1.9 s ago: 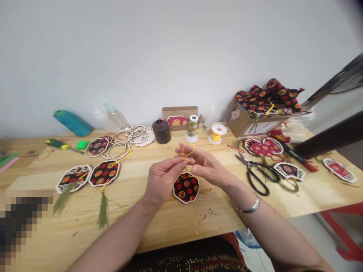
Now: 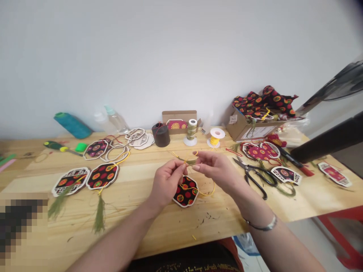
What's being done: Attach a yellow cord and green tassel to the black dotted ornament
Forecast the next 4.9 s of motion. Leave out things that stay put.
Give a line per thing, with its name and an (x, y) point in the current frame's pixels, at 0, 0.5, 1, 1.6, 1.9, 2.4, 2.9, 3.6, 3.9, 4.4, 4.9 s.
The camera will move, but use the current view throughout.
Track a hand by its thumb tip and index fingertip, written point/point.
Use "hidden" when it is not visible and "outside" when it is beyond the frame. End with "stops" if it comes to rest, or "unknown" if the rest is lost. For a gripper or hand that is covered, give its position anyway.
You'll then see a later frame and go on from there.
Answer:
yellow cord: (192, 178) (191, 165) (196, 163) (193, 191) (191, 191) (184, 183) (196, 159) (203, 131) (210, 117) (222, 125) (223, 110)
left hand: (186, 166)/(188, 170) (189, 168)/(191, 173) (191, 169)/(192, 169) (182, 161)/(184, 160) (177, 157)/(178, 155) (171, 154)/(172, 153) stops
right hand: (192, 166)/(191, 158) (190, 160)/(195, 164) (203, 152)/(203, 158) (261, 181)/(256, 171) (253, 178)/(253, 169) (200, 182)/(198, 186) (224, 119)/(222, 121) (216, 90)/(216, 89) (223, 80)/(221, 81) (258, 76)/(259, 82) (242, 46)/(236, 53)

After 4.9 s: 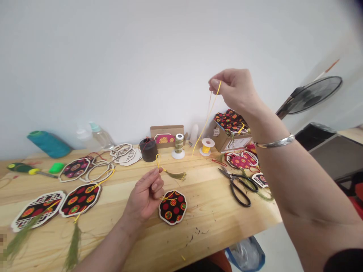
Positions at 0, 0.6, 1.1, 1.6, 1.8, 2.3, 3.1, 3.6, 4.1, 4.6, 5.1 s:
yellow cord: (203, 128) (175, 199) (166, 196) (166, 196) (166, 196) (167, 184) (184, 189) (181, 186) (179, 178) (177, 178) (176, 179)
left hand: (160, 171)/(160, 170) (159, 172)/(161, 170) (153, 169)/(155, 168) (151, 169)/(153, 168) (150, 168)/(151, 168) (150, 171)/(150, 168) (180, 191)/(185, 180) (178, 193)/(182, 183) (175, 185)/(180, 186) (172, 183)/(175, 178) (173, 183)/(178, 181)
right hand: (214, 81)/(210, 85) (184, 180)/(179, 178) (166, 201)/(161, 198) (170, 196)/(166, 197) (171, 198)/(167, 200) (182, 191)/(180, 196) (187, 185)/(184, 193) (184, 181)/(181, 187) (186, 181)/(184, 186) (177, 182)/(176, 181) (173, 181)/(178, 181)

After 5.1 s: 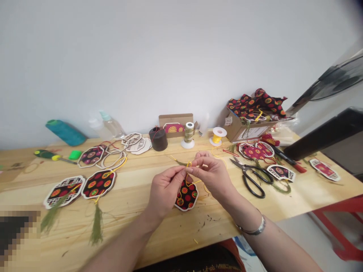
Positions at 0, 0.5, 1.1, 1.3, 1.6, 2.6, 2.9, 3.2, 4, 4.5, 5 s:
yellow cord: (188, 167) (190, 168) (192, 171) (192, 171) (192, 172) (194, 183) (194, 183) (191, 182) (183, 171) stops
left hand: (186, 171)/(190, 169) (187, 173)/(192, 173) (189, 174)/(195, 172) (190, 174)/(195, 175) (190, 176)/(194, 172) (192, 175)/(195, 170) (191, 174)/(195, 175) (186, 168)/(189, 168) (181, 165)/(186, 165) (181, 165)/(185, 167) (184, 167)/(187, 170)
right hand: (186, 169)/(191, 170) (188, 172)/(187, 164) (190, 169)/(193, 171) (190, 168)/(194, 170) (191, 168)/(194, 169) (192, 167)/(194, 172) (191, 166)/(192, 172) (195, 163)/(190, 166) (185, 181)/(185, 190) (182, 192)/(184, 203) (184, 202)/(186, 204)

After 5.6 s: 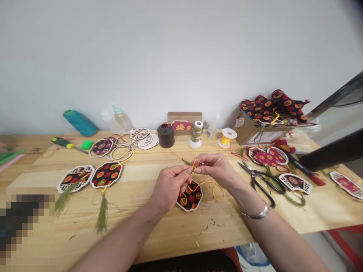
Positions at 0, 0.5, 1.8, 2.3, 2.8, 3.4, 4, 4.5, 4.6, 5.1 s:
yellow cord: (193, 169) (193, 170) (183, 173) (189, 170) (193, 180) (194, 177) (197, 176) (193, 168) (192, 168) (193, 174)
left hand: (193, 169)/(197, 174) (194, 169)/(195, 176) (185, 159)/(187, 164) (190, 165)/(192, 170) (194, 171)/(195, 179) (195, 171)/(198, 176) (191, 172)/(196, 171) (193, 167)/(193, 172) (192, 166)/(193, 172) (194, 169)/(196, 173)
right hand: (194, 171)/(194, 166) (194, 170)/(194, 167) (182, 187)/(186, 193) (193, 169)/(189, 166) (194, 171)/(196, 171) (194, 166)/(198, 170) (194, 162)/(198, 171) (195, 166)/(193, 163) (195, 166)/(194, 164) (194, 166)/(196, 167)

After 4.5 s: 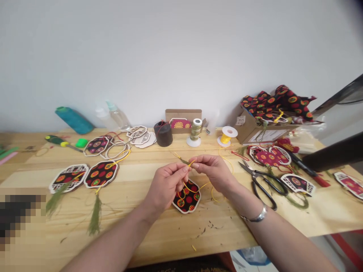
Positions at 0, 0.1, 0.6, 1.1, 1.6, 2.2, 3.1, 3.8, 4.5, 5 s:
left hand: (190, 167)/(190, 172) (189, 166)/(190, 173) (191, 169)/(193, 174) (193, 171)/(195, 173) (190, 168)/(191, 172) (184, 162)/(187, 163) (188, 168)/(191, 172) (192, 172)/(196, 171) (190, 168)/(192, 171) (189, 167)/(191, 171)
right hand: (192, 166)/(190, 162) (192, 166)/(191, 164) (191, 166)/(193, 167) (193, 165)/(195, 169) (193, 162)/(192, 161) (189, 174)/(196, 181) (192, 165)/(194, 164) (190, 170)/(191, 163) (192, 166)/(195, 166) (190, 171)/(190, 172)

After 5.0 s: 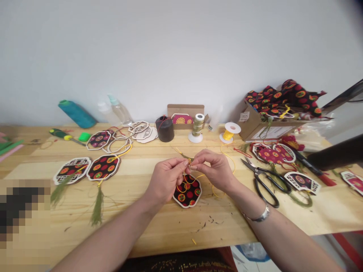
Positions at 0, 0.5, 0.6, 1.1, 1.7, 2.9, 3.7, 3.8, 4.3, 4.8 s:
yellow cord: (189, 168) (192, 169) (192, 168) (194, 173) (194, 171) (190, 164) (193, 170) (193, 170) (193, 172) (192, 173)
right hand: (191, 166)/(191, 167) (190, 167)/(191, 158) (191, 166)/(193, 162) (193, 165)/(195, 165) (197, 166)/(198, 168) (193, 161)/(193, 160) (193, 164)/(195, 162) (193, 164)/(196, 162) (193, 163)/(191, 162) (194, 163)/(189, 162)

